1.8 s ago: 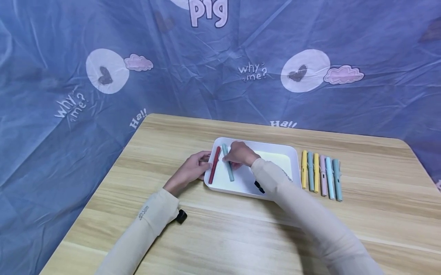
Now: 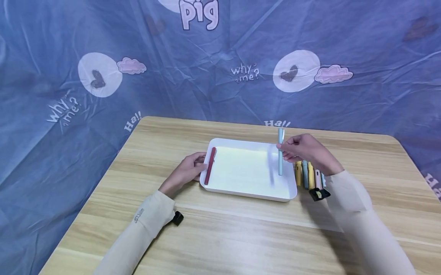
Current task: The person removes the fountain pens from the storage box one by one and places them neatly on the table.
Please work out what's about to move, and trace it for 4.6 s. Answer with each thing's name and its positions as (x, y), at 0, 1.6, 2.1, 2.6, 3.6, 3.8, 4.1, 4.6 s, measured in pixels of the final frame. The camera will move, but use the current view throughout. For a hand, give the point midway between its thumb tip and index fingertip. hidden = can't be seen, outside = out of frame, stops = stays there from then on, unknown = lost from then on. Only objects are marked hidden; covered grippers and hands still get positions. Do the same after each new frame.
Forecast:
pale teal fountain pen: (280, 151) (336, 177) (334, 176) (326, 174) stops
right hand: (284, 149) (344, 177) (344, 176) (342, 157) (271, 146) (254, 147) (236, 148) (220, 156)

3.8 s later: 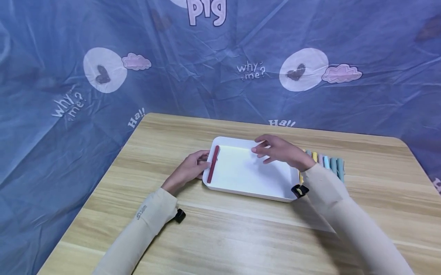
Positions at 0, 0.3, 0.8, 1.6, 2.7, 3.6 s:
red fountain pen: (214, 163) (214, 163) (213, 164) (222, 162) (245, 147) (328, 158)
right hand: (259, 147) (240, 147) (224, 155) (224, 158) (248, 146) (330, 155)

